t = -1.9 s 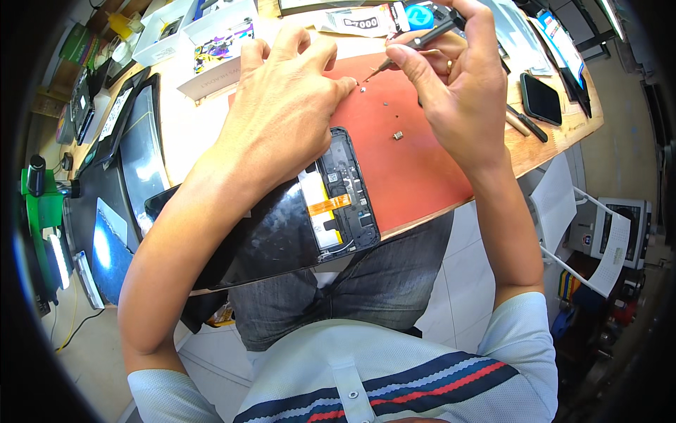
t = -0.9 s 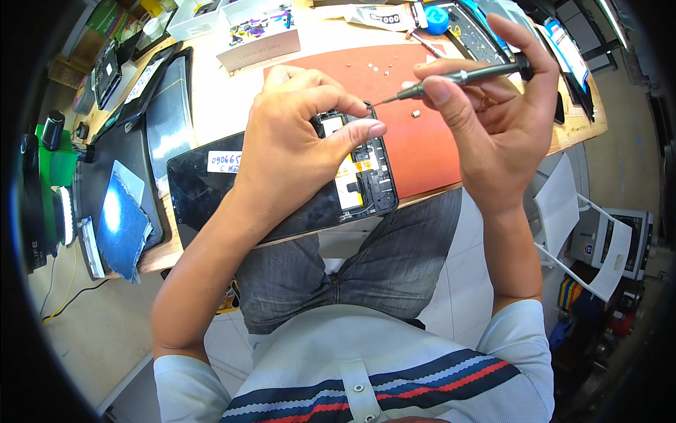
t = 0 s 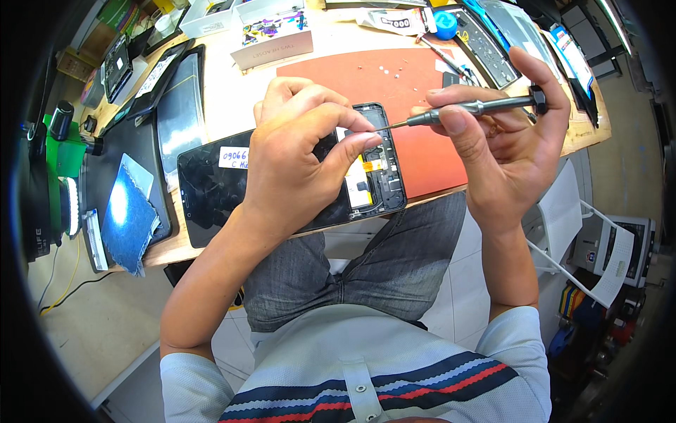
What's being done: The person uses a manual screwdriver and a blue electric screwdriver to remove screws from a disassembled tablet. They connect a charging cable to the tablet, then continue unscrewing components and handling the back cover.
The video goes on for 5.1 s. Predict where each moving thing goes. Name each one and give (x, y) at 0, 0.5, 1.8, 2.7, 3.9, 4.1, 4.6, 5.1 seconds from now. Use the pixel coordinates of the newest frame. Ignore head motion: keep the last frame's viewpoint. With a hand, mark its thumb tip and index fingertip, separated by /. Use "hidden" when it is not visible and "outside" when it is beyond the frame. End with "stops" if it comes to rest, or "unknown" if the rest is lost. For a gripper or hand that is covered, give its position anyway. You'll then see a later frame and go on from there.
grey precision screwdriver: (467, 110) (466, 110) (470, 114) (455, 139) (426, 113) (419, 108) (404, 88) (407, 86)
tiny screw: (375, 130) (375, 131) (379, 138) (369, 160) hidden hidden hidden hidden
left hand: (363, 142)/(358, 130) (367, 145)/(358, 132) (365, 147)/(362, 137) (362, 170)/(362, 161) (344, 174)/(347, 165) (343, 176)/(344, 166) (357, 194)/(374, 152) (353, 186)/(371, 151)
right hand: (452, 109)/(511, 44) (455, 109)/(511, 46) (460, 113)/(519, 44) (443, 143)/(511, 58) (410, 120)/(414, 46) (401, 117)/(386, 53) (406, 106)/(377, 39) (400, 110)/(362, 46)

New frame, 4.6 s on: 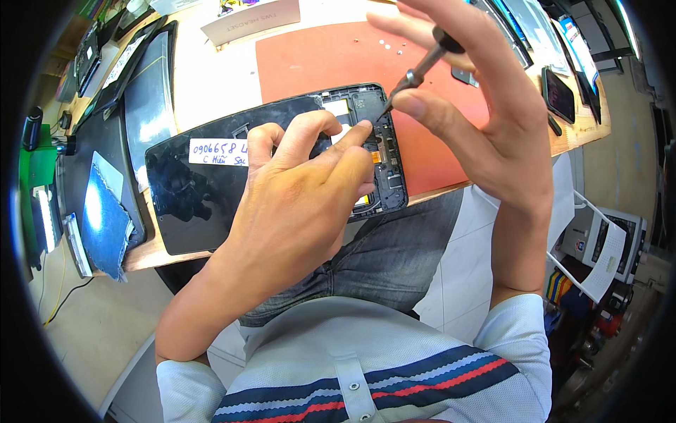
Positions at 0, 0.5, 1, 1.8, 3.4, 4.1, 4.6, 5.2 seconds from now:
grey precision screwdriver: (420, 70) (423, 67) (417, 76) (509, 143) (473, 197) (459, 181) stops
left hand: (350, 188)/(372, 140) (346, 179)/(368, 138) (354, 202)/(374, 169) (363, 196)/(362, 188) (367, 236)/(375, 199) (354, 223)/(373, 189) (358, 221)/(370, 189) (366, 224)/(371, 193)
right hand: (417, 91)/(390, 2) (409, 95)/(369, 10) (405, 102)/(362, 28) (491, 136)/(571, 47) (428, 214)/(484, 134) (419, 217)/(457, 133) (427, 194)/(466, 114) (414, 202)/(468, 120)

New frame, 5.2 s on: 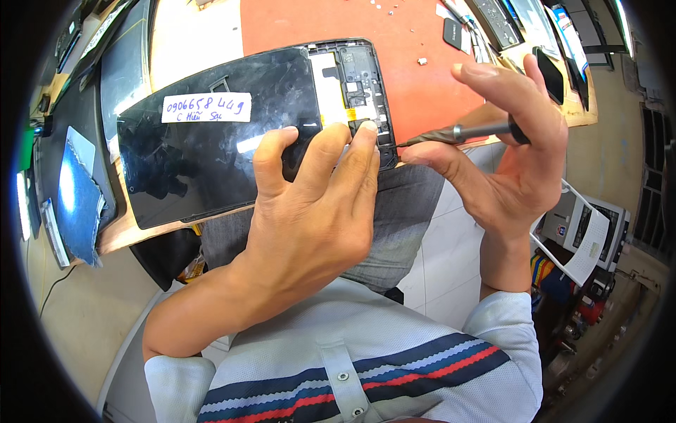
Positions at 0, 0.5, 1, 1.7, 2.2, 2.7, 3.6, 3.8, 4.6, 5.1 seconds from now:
grey precision screwdriver: (463, 133) (448, 149) (467, 88) (454, 79) (444, 79) (485, 65) (440, 64) (437, 45) hidden hidden
black tablet screen with white label: (222, 135) (222, 135) (222, 135) (222, 135) (235, 133) (230, 134) (256, 127) (282, 122) (251, 131) (251, 131)
black charging cable: (55, 283) (55, 283) (55, 283) (55, 283) (55, 283) (55, 283) (55, 283) (55, 283) (55, 283) (66, 238)
left hand: (352, 190)/(358, 156) (351, 193)/(358, 156) (344, 193)/(360, 154) (346, 195)/(359, 157) (214, 222)/(239, 63) (203, 213)/(228, 61) (224, 204)/(269, 44) (245, 191)/(305, 43) (198, 243)/(196, 241) (115, 217)/(107, 218)
right hand: (407, 161)/(472, 67) (408, 164)/(428, 104) (427, 94)/(495, 17) (425, 105)/(454, 15) (411, 102)/(422, 18) (443, 65)/outside (408, 90)/(420, 6) (403, 75)/outside (478, 149)/(473, 146) (273, 287)/(273, 283)

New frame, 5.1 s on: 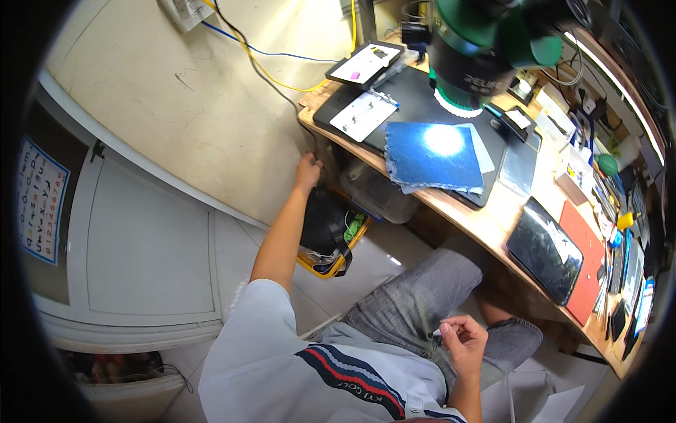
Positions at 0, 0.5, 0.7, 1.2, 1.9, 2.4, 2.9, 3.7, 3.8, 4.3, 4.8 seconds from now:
black tablet screen with white label: (545, 251) (545, 251) (545, 251) (545, 251) (545, 251) (543, 251) (530, 259) (535, 259) (535, 259) (532, 258) (535, 253)
opened tablet body with battery: hidden hidden hidden hidden hidden (574, 284) (552, 309) stops
black charging cable: (290, 109) (306, 145) (321, 191) (354, 284) (454, 217) (422, 277) (509, 310) (497, 303) (498, 298) (492, 294) (480, 224)
left hand: (322, 160)/(312, 150) (306, 199)/(323, 209) (297, 214)/(313, 220) (311, 204)/(318, 210) (473, 314)/(497, 277) (521, 284)/(574, 247) (506, 265)/(559, 286) (512, 262)/(568, 287) (510, 264)/(569, 287) (511, 263)/(567, 293) (550, 246)/(594, 201)
right hand: (442, 326)/(442, 325) (384, 251)/(340, 257) (404, 259)/(401, 233) (451, 285)/(431, 270) (463, 308)/(468, 286) (428, 338)/(427, 327) (505, 369)/(496, 359) (529, 319)/(530, 313) (529, 319)/(530, 313) (533, 318)/(536, 312) (556, 325)/(559, 322)

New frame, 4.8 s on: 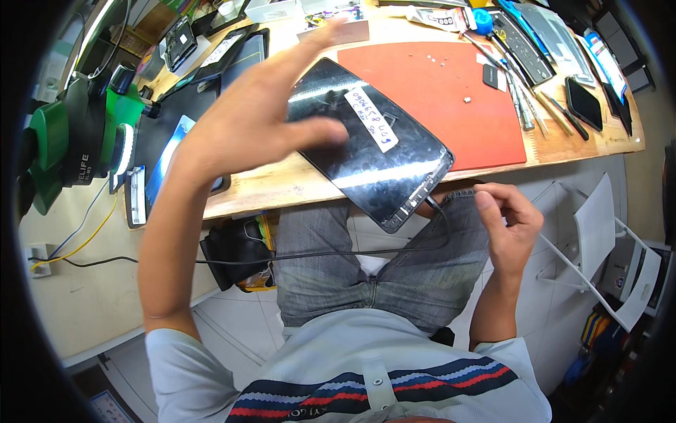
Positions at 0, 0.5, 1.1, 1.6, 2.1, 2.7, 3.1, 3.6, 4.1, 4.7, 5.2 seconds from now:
black tablet screen with white label: (364, 140) (364, 140) (350, 129) (352, 133) (359, 140) (341, 135) (337, 124) (376, 104) (378, 87) (368, 93) (348, 127)
left hand: (336, 135)/(344, 20) (300, 268)/(300, 210) (338, 277)/(341, 266) (303, 305)/(320, 286) (298, 122)/(291, 93) (287, 94)/(288, 73) (249, 71)/(275, 65) (288, 141)/(300, 125) (338, 163)/(348, 113) (336, 208)/(334, 148) (322, 205)/(320, 163)
right hand: (475, 194)/(480, 185) (396, 215)/(445, 115) (344, 200)/(376, 82) (365, 196)/(404, 79) (431, 192)/(458, 131) (358, 238)/(402, 114) (366, 219)/(411, 95) (361, 179)/(422, 94) (378, 147)/(420, 87) (371, 156)/(412, 91) (364, 208)/(401, 118)

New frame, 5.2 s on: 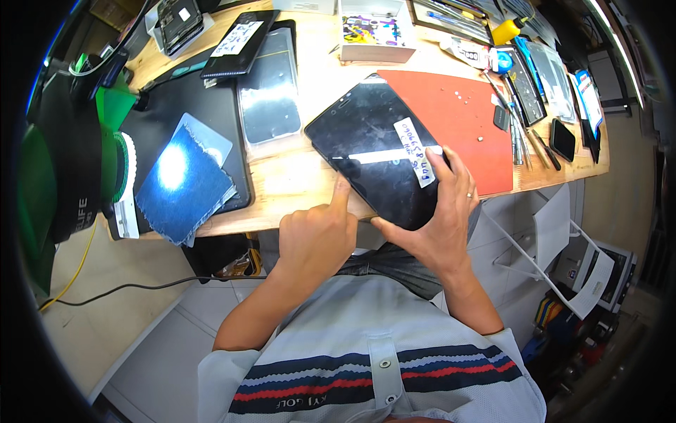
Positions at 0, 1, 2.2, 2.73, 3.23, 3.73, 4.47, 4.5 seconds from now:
black tablet screen with white label: (377, 148) (379, 143) (352, 121) (358, 129) stops
left hand: (342, 215)/(338, 174) (335, 221)/(332, 180) (321, 191)/(301, 152) (345, 222)/(346, 204) (404, 250)/(418, 227) (414, 241)/(424, 215) (365, 251)/(374, 233) (367, 252)/(378, 233)
right hand: (382, 220)/(430, 150) (383, 213)/(438, 135) (341, 184)/(401, 106) (483, 217)/(484, 213) (438, 231)/(437, 226) (496, 192)/(494, 190) (518, 153)/(519, 158) (515, 156)/(517, 160)

